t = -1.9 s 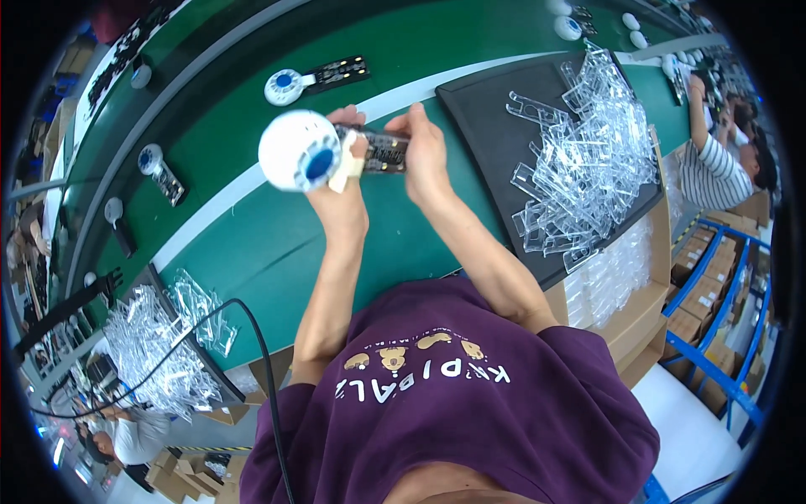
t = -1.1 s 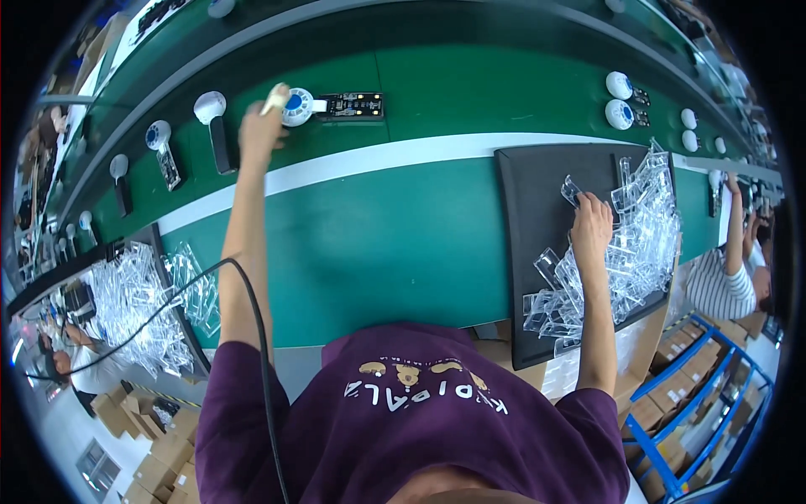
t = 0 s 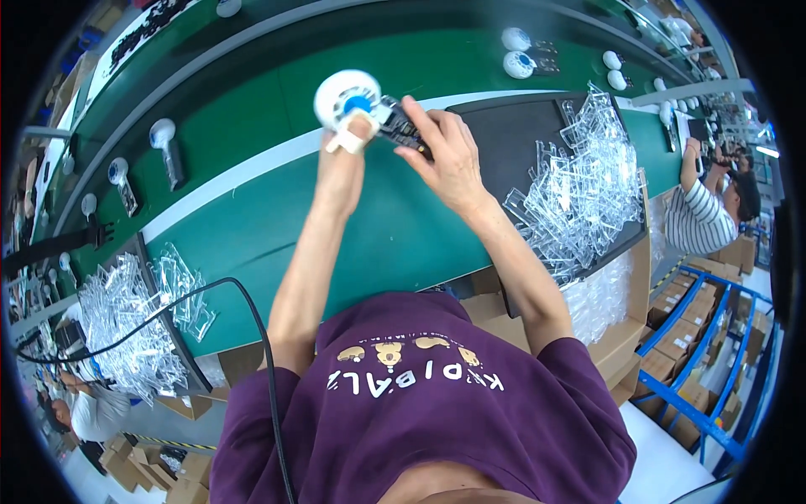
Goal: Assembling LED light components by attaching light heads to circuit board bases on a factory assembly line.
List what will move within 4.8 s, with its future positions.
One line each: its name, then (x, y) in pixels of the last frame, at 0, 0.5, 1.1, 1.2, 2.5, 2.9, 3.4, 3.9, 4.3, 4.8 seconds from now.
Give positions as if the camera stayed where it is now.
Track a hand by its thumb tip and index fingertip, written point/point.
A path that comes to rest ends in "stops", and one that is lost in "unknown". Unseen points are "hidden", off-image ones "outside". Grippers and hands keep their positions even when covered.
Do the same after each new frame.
white-headed LED light with circuit board: (371, 113) (379, 170) (155, 150) stops
white-headed LED light with circuit board: (529, 64) (529, 64) (529, 64) (529, 64) (373, 120) (379, 143) (259, 87) (147, 157) stops
white-headed LED light with circuit board: (526, 42) (526, 42) (526, 42) (526, 42) (526, 42) (526, 42) (526, 42) (391, 38) (390, 80) (386, 118)
clear plastic cover: (401, 126) (422, 153) hidden hidden hidden hidden hidden hidden hidden hidden
clear plastic cover: hidden hidden (544, 158) (540, 153) (405, 137) (433, 155) (286, 93) hidden hidden hidden
clear plastic cover: hidden hidden hidden hidden (506, 144) (506, 144) (504, 134) (500, 99) (403, 95) (412, 131)
left hand: (366, 107)/(358, 94) (432, 149)/(414, 124) (374, 52)/(342, 44) (445, 63)/(413, 57) (383, 102)/(397, 101) (426, 128)/(417, 110) (306, 56)/(281, 59) (369, 35)/(339, 40) (379, 54)/(341, 54) (389, 109)/(386, 97)
right hand: (400, 147)/(409, 102) (464, 120)/(427, 135) (532, 159)/(556, 157) (531, 157)/(552, 150) (402, 146)/(411, 106) (469, 120)/(441, 129) (498, 154)/(513, 145) (499, 114)/(500, 105) (401, 118)/(419, 74) (415, 139)/(422, 100)

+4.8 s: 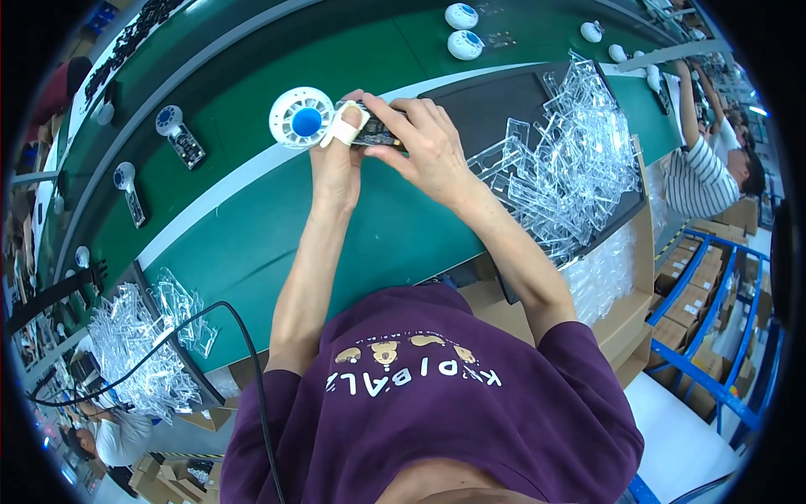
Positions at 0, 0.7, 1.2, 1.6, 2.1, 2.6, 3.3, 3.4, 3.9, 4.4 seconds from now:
white-headed LED light with circuit board: (330, 122) (301, 78) (136, 184) stops
white-headed LED light with circuit board: (479, 44) (479, 44) (447, 44) (387, 68) (347, 121) (360, 102) (332, 195) (306, 162) (143, 188) (143, 188)
white-headed LED light with circuit board: (469, 15) (469, 15) (469, 15) (469, 15) (469, 15) (469, 15) (469, 15) (469, 15) (469, 15) (318, 94)
clear plastic cover: (373, 129) (320, 98) hidden hidden hidden hidden hidden hidden hidden hidden
clear plastic cover: hidden hidden (483, 153) (417, 99) (378, 120) (388, 116) (384, 153) (371, 140) hidden hidden
clear plastic cover: hidden hidden hidden hidden hidden hidden hidden hidden (518, 166) (433, 84)
left hand: (349, 108)/(349, 96) (301, 69)/(295, 77) (430, 56)/(398, 59) (357, 46)/(327, 54) (341, 82)/(326, 89) (331, 89)/(327, 84) (398, 149)/(360, 109) (361, 123)/(335, 101) (267, 76)/(245, 88) (303, 64)/(275, 73)
right hand: (382, 135)/(383, 94) (463, 133)/(458, 124) (506, 164)/(494, 148) (443, 109)/(441, 83) (396, 100)/(399, 96) (386, 139)/(393, 91) (422, 103)/(386, 123) (408, 104)/(383, 128) (521, 173)/(525, 156) (426, 103)/(436, 78)

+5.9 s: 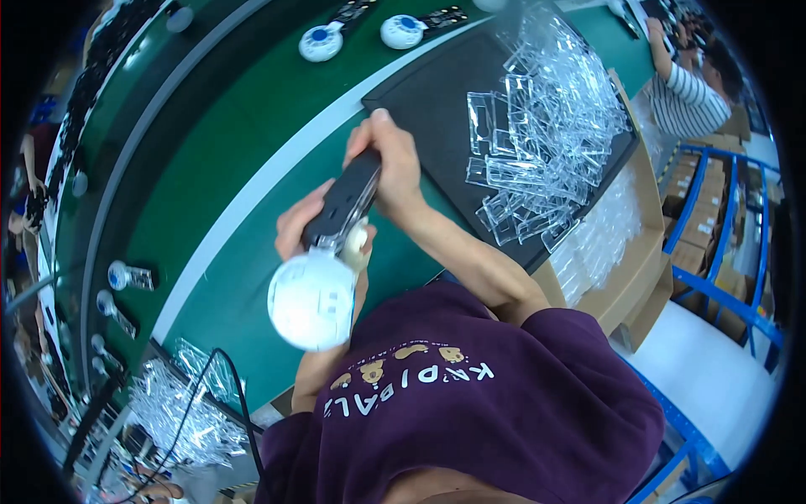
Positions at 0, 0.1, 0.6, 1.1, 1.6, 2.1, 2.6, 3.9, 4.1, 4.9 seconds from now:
white-headed LED light with circuit board: (325, 258) (304, 220) (189, 141) (127, 274) stops
white-headed LED light with circuit board: (334, 30) (334, 30) (334, 30) (276, 58) (233, 209) (223, 221) (286, 207) (151, 232) stops
white-headed LED light with circuit board: (422, 26) (422, 26) (422, 26) (422, 26) (422, 26) (422, 26) (422, 26) (276, 138) (304, 152) (287, 165)
clear plastic cover: (353, 208) (336, 185) (200, 158) hidden hidden hidden hidden hidden hidden hidden
clear plastic cover: (480, 120) (480, 120) (480, 120) (432, 100) (287, 156) (286, 168) (327, 178) hidden hidden hidden
clear plastic cover: hidden hidden hidden hidden hidden hidden hidden (462, 121) (340, 145) (334, 153)
left hand: (373, 217)/(311, 184) (332, 188)/(291, 166) (183, 139)/(166, 157) (268, 56)/(246, 70) (223, 119)/(233, 119) (224, 158)/(241, 123) (320, 181)/(302, 154) (267, 115)/(240, 123) (271, 119)/(270, 121) (301, 142)/(302, 132)
right hand: (379, 111)/(354, 147) (371, 110)/(352, 142) (492, 124)/(466, 112) (449, 114)/(438, 82) (316, 163)/(307, 113) (327, 164)/(309, 111) (361, 118)/(336, 142) (477, 122)/(461, 101) (373, 159)/(360, 124) (344, 154)/(337, 123)

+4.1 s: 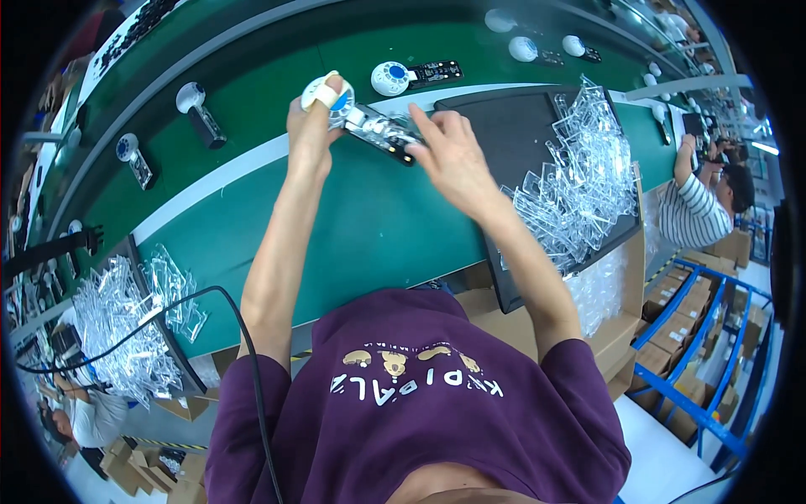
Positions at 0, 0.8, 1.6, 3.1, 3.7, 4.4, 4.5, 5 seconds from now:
white-headed LED light with circuit board: (355, 116) (342, 114) (211, 119) (291, 45) stops
white-headed LED light with circuit board: (414, 76) (414, 76) (414, 76) (426, 89) (442, 86) (453, 107) (460, 108) (258, 98)
clear plastic cover: (385, 129) (378, 132) (222, 134) hidden hidden hidden hidden hidden
clear plastic cover: hidden hidden (521, 200) (432, 108) (435, 120) (440, 136) (434, 135) (258, 123)
left hand: (337, 77)/(328, 84) (355, 108)/(355, 103) (211, 107)/(204, 118) (400, 69)/(377, 73) (419, 87)/(393, 84) (448, 128)/(426, 109) (451, 126)/(429, 105) (256, 98)/(230, 109)
right hand: (411, 153)/(411, 118) (388, 136)/(392, 108) (525, 204)/(529, 182) (436, 123)/(448, 96) (427, 145)/(445, 94) (469, 106)/(444, 117) (464, 101)/(440, 112) (533, 141)/(544, 133)

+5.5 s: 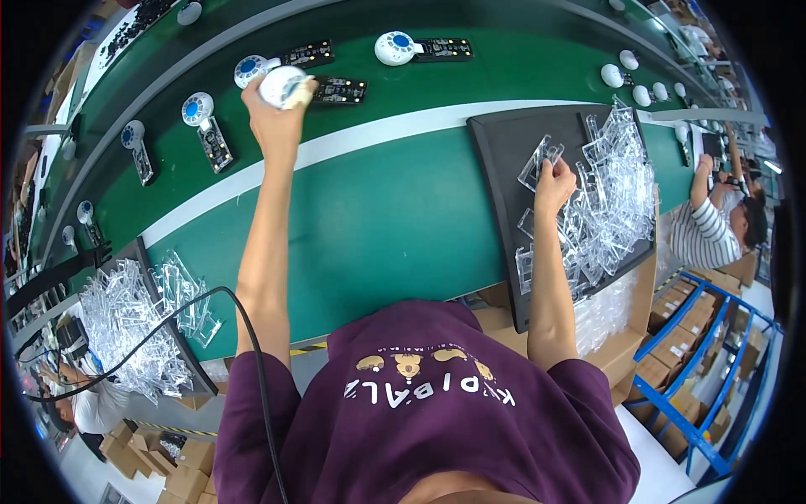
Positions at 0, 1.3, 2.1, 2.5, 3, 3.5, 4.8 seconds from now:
white-headed LED light with circuit board: (311, 89) (372, 159) (319, 135) (399, 35) (298, 70) stops
white-headed LED light with circuit board: (282, 63) (282, 63) (282, 63) (282, 63) (181, 133) (332, 213) (332, 213)
white-headed LED light with circuit board: (422, 49) (422, 49) (422, 49) (422, 49) (286, 109) (421, 207) (421, 207)
white-headed LED light with circuit board: hidden (561, 59) (561, 59) (561, 59) (561, 59) (561, 59) (466, 94)
clear plastic cover: (549, 156) (405, 158) (382, 132) (431, 38) hidden hidden hidden
clear plastic cover: hidden (534, 169) (534, 169) (534, 169) (534, 169) (544, 161) (484, 122)
left hand: (312, 81)/(267, 80) (387, 108)/(345, 87) (365, 124)/(337, 108) (146, 134)/(133, 160) (153, 134)/(147, 136) (308, 162)/(279, 141) (488, 64)/(448, 60)
right hand: (547, 160)/(565, 155) (410, 185)/(435, 139) (423, 88)/(394, 113) (438, 12)/(433, 18) (315, 136)/(317, 101) (527, 172)/(542, 155) (480, 143)/(510, 105)

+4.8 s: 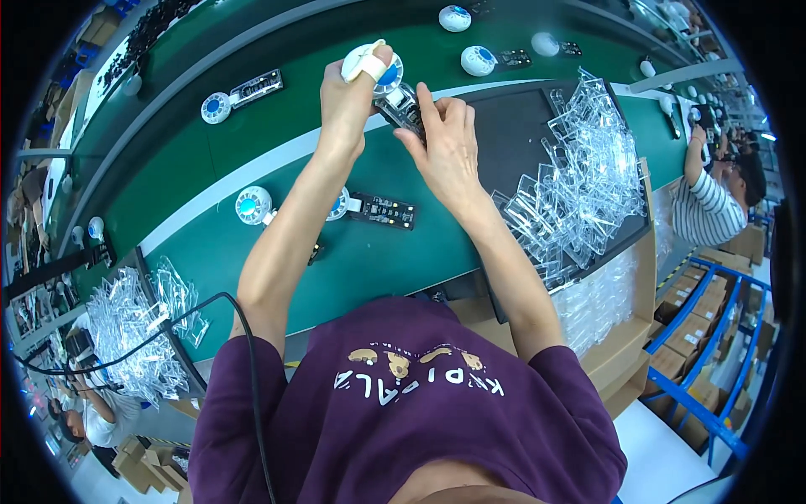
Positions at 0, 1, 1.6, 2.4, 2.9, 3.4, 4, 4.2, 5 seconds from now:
white-headed LED light with circuit board: (388, 88) (377, 160) (225, 117) stops
white-headed LED light with circuit board: (461, 16) (461, 16) (461, 16) (323, 62) (351, 137) (343, 121) (348, 168) (365, 91) (225, 93)
white-headed LED light with circuit board: (494, 59) (494, 59) (494, 59) (494, 59) (494, 59) (494, 59) (494, 59) (494, 59) (260, 133)
clear plastic cover: (402, 108) (425, 150) hidden hidden hidden hidden hidden hidden hidden
clear plastic cover: hidden hidden hidden (485, 155) (449, 136) (368, 142) (390, 157) (395, 120) (240, 94)
left hand: (387, 51)/(366, 61) (429, 139)/(413, 119) (352, 29)/(323, 30) (301, 34)/(279, 34) (332, 90)/(335, 90) (330, 94)/(317, 89) (395, 153)/(380, 125) (365, 86)/(360, 76) (256, 138)/(233, 140)
right hand: (407, 131)/(426, 87) (464, 114)/(437, 130) (556, 102)/(567, 105) (488, 131)/(488, 120) (450, 162)/(467, 129) (380, 163)/(392, 122) (427, 117)/(400, 134) (436, 105)/(425, 116) (528, 128)/(531, 121)

